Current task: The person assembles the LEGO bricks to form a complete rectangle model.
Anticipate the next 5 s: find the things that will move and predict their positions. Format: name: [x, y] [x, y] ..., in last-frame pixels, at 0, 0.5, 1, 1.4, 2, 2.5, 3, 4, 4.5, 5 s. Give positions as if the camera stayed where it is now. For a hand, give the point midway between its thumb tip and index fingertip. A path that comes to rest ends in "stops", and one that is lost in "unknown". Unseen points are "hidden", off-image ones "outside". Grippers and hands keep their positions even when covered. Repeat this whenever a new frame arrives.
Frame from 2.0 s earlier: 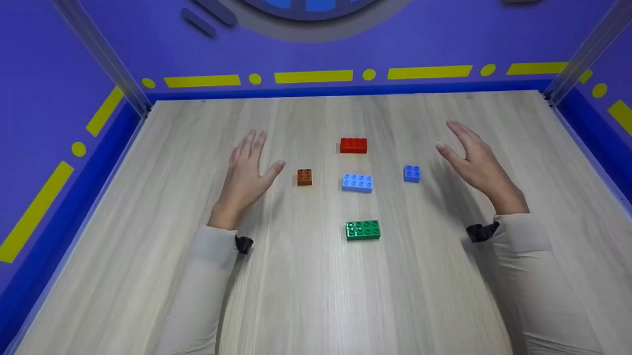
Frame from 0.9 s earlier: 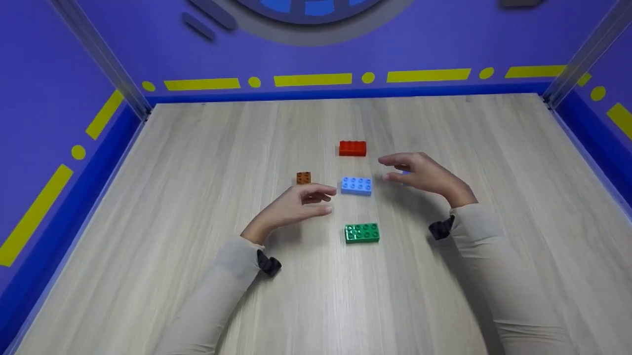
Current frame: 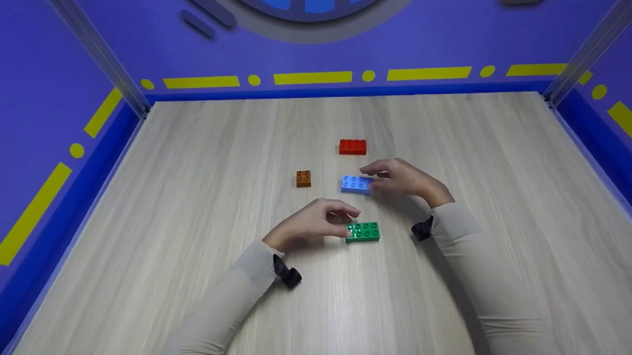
green 2x4 LEGO brick: [362, 232] [363, 232] [363, 232] [359, 230] [351, 223] [347, 218] [344, 216] [343, 211] stops
light blue 2x4 LEGO brick: [357, 184] [357, 184] [356, 184] [358, 186] [361, 190] [365, 193] [369, 195] [372, 200] stops
left hand: [358, 228] [363, 235] [363, 235] [360, 233] [352, 226] [347, 221] [345, 218] [343, 213] stops
right hand: [370, 183] [366, 189] [365, 190] [366, 191] [371, 194] [375, 197] [378, 200] [383, 204] stops

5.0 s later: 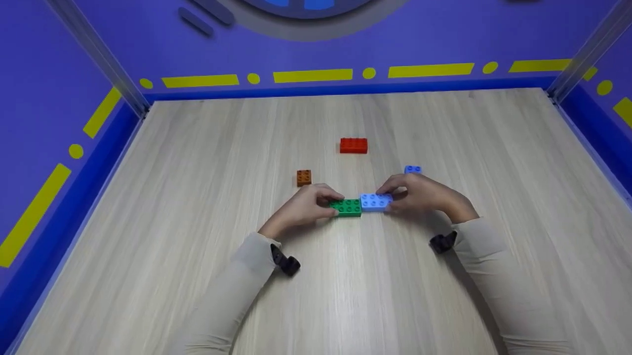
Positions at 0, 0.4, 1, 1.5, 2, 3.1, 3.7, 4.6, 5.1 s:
right hand: [386, 207] [387, 209] [387, 209] [387, 209] [387, 210] [386, 211] [384, 205] [376, 173] [370, 159]

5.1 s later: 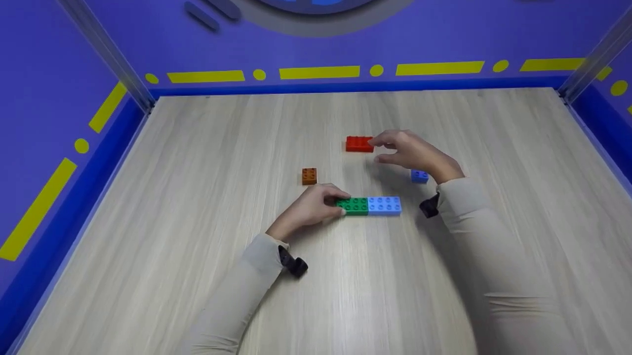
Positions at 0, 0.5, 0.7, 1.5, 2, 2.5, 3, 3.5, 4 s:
red 2x4 LEGO brick: [359, 144] [359, 144] [359, 144] [359, 144] [360, 148] [360, 151] [362, 154] [363, 157] [365, 159]

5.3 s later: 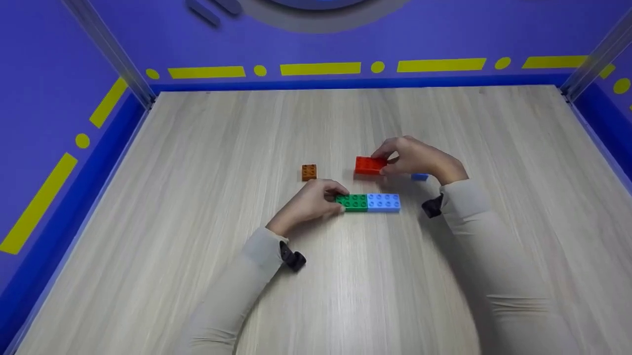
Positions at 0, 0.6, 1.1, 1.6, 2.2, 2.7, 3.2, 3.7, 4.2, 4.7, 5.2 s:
red 2x4 LEGO brick: [371, 166] [371, 176] [371, 183] [371, 189] [369, 193] stops
right hand: [381, 172] [381, 182] [381, 188] [381, 194] [380, 200] [379, 202] [377, 202] [373, 203] stops

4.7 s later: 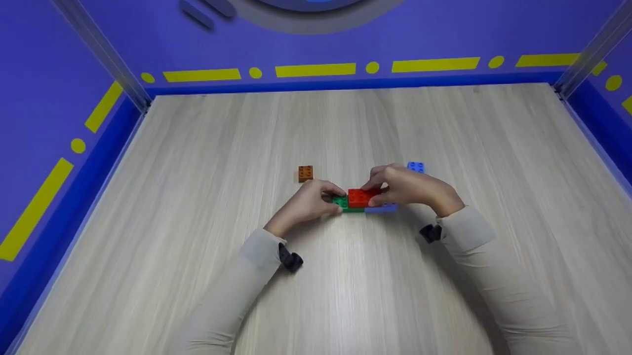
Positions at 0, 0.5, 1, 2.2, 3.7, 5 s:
left hand: [347, 207] [347, 207] [348, 207] [347, 204] [315, 178] [312, 178]

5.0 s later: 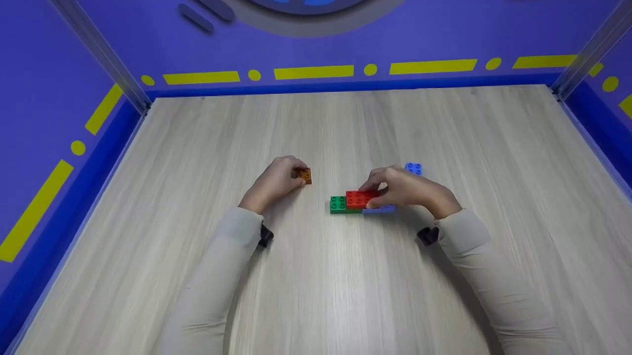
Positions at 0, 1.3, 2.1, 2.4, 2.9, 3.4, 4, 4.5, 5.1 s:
orange-brown 2x2 LEGO brick: [305, 176] [312, 179] [325, 185] [327, 187] [332, 191] [335, 194] [337, 197] stops
left hand: [310, 179] [319, 184] [330, 190] [334, 192] [339, 195] [342, 198] [344, 201] stops

